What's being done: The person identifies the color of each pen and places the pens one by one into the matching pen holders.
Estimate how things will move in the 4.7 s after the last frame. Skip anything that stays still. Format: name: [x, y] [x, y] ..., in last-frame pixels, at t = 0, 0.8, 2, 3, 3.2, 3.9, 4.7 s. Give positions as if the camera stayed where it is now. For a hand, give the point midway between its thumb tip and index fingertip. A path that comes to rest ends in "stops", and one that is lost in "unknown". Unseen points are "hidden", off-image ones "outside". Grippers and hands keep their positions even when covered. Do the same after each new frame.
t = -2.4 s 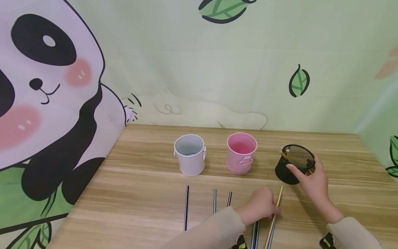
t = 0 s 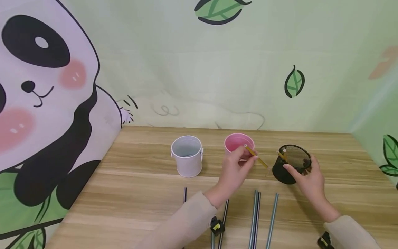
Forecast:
yellow pencil: [258, 158] [265, 146] [286, 159] stops
left hand: [250, 153] [256, 142] [270, 147] [266, 146] [264, 145] [241, 141] [216, 151]
right hand: [286, 155] [288, 155] [286, 156] [288, 155] [290, 155] [288, 130] [248, 123]

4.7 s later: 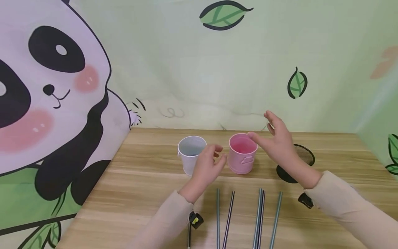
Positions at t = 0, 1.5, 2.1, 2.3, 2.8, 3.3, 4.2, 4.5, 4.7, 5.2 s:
dark blue pencil: [190, 232] [190, 232] [194, 210] [194, 209] [195, 209] [196, 209] [198, 206] [197, 203] [197, 199] [195, 190]
left hand: [220, 150] [191, 189] [189, 202] [190, 203] [188, 206] [188, 205] [189, 204] [188, 201] [187, 198] [184, 188]
right hand: [251, 122] [246, 143] [240, 144] [242, 143] [239, 144] unknown

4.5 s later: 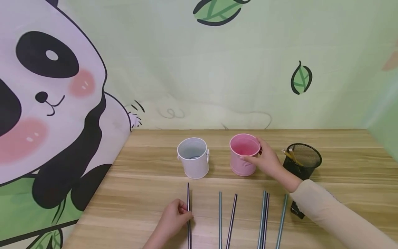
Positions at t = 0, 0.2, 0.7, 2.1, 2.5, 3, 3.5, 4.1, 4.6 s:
dark blue pencil: [189, 217] [188, 213] [186, 205] [191, 164] [192, 157] [196, 148] [208, 143] [219, 143] [227, 146]
left hand: [188, 205] [188, 201] [184, 192] [188, 159] [188, 153] [193, 146] [203, 141] [214, 141] [220, 142]

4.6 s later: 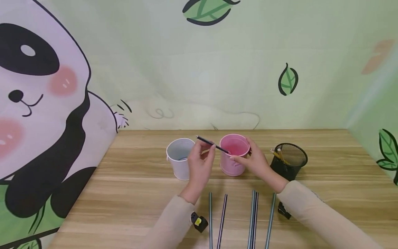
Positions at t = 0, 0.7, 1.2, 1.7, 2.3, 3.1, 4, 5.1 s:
dark blue pencil: [217, 147] [223, 149] [225, 150] stops
left hand: [210, 143] [216, 145] [218, 146] [221, 147] [222, 148] [219, 151] [221, 183] [220, 208]

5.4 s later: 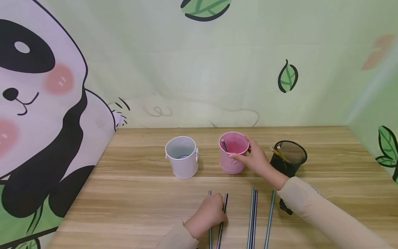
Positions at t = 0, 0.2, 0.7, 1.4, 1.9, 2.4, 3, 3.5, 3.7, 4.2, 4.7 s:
dark blue pencil: [223, 221] [222, 221] [222, 220] [223, 219] [221, 216] [223, 210] [221, 199] [220, 188] [216, 181] [211, 169] [211, 158]
left hand: [220, 209] [220, 209] [221, 209] [220, 205] [219, 201] [219, 193] [217, 185] [214, 179] [211, 175] [205, 164] [204, 156]

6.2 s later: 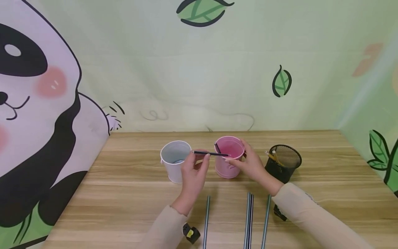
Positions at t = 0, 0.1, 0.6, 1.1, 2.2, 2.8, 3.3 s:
dark blue pencil: [213, 154] [215, 153] [216, 153] [219, 153] stops
left hand: [206, 152] [207, 151] [207, 150] [209, 151] [210, 152] [213, 158] [231, 174]

